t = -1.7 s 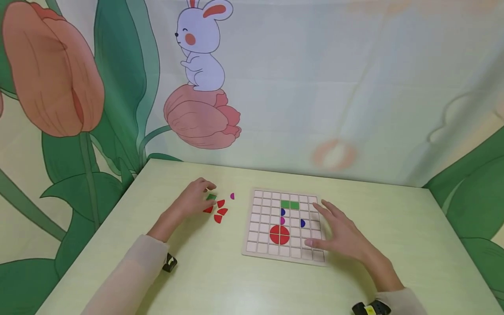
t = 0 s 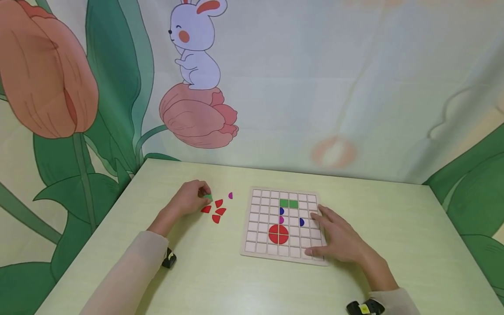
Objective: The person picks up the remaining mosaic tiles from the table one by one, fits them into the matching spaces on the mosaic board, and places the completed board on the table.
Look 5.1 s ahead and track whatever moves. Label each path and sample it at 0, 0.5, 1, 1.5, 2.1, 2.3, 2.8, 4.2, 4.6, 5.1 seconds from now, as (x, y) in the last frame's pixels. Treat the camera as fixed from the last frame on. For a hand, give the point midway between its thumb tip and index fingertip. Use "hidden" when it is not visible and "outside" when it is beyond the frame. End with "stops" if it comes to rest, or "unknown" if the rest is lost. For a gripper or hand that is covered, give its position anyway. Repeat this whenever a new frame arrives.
green square tile: (208, 197) (209, 197) (251, 193) (293, 199) (304, 204) stops
left hand: (214, 194) (213, 192) (251, 189) (290, 193) (301, 197) (300, 198) (299, 197) (233, 192) stops

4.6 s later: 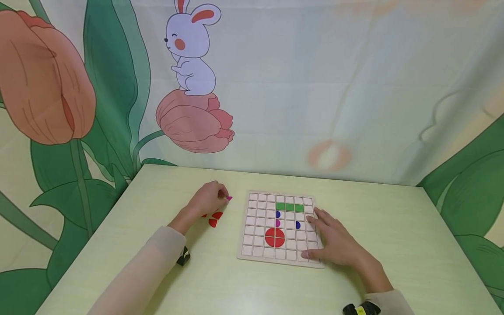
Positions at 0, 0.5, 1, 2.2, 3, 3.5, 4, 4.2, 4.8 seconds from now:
magenta semicircle tile: (228, 199) (230, 201) (230, 201) hidden (281, 203) (297, 211) (298, 215) stops
left hand: (230, 196) (231, 197) (233, 198) (250, 193) (280, 199) (295, 205) (295, 208) stops

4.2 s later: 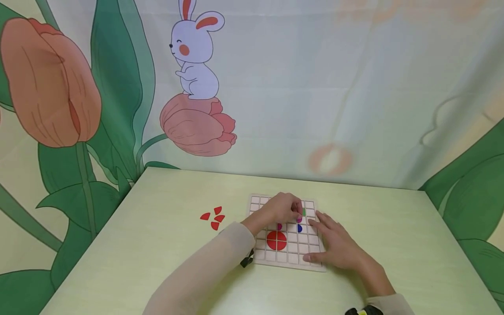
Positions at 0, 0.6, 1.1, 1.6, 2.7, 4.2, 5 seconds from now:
red quarter-circle tile: (217, 210) (217, 210) (217, 210) hidden (219, 207) (263, 207) (285, 223)
left hand: (296, 212) (296, 212) (289, 207) (244, 198) (223, 203) (266, 203) (286, 217)

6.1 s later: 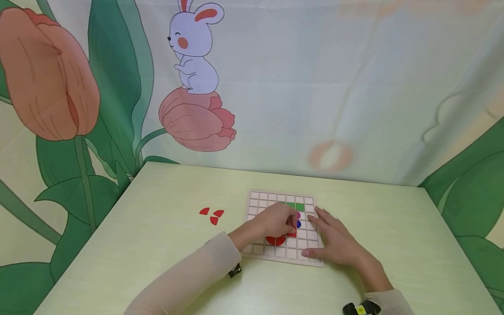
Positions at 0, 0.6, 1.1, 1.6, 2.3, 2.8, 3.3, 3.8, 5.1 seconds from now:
red quarter-circle tile: (205, 211) (205, 211) hidden hidden (205, 211) (206, 208) (232, 201) (265, 206) (302, 232)
left hand: (291, 225) (284, 218) (249, 206) (222, 202) (209, 207) (210, 204) (233, 196) (264, 200) (298, 221)

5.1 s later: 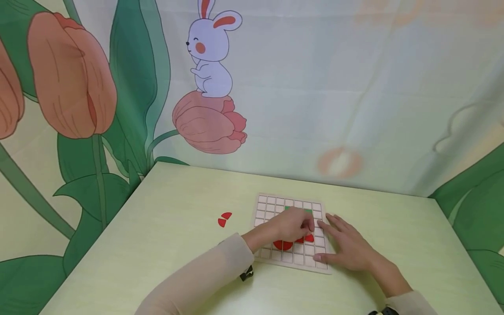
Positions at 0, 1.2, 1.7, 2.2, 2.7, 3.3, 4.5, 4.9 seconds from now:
red quarter-circle tile: (227, 215) (227, 215) (227, 215) hidden hidden (228, 215) (229, 210) (245, 212)
left hand: (306, 226) (304, 230) (301, 226) (265, 208) (238, 207) (230, 210) (233, 204) (246, 205)

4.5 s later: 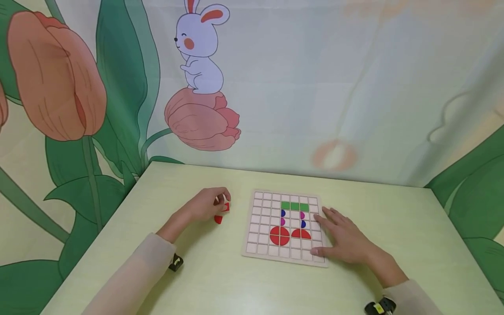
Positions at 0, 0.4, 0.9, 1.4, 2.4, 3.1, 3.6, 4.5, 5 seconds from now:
red quarter-circle tile: (225, 207) (241, 209) (262, 217) (281, 225) (298, 240) (298, 240) (297, 247) stops
left hand: (229, 201) (242, 202) (261, 208) (279, 217) (292, 229) (292, 230) (286, 226) (225, 211) (220, 218)

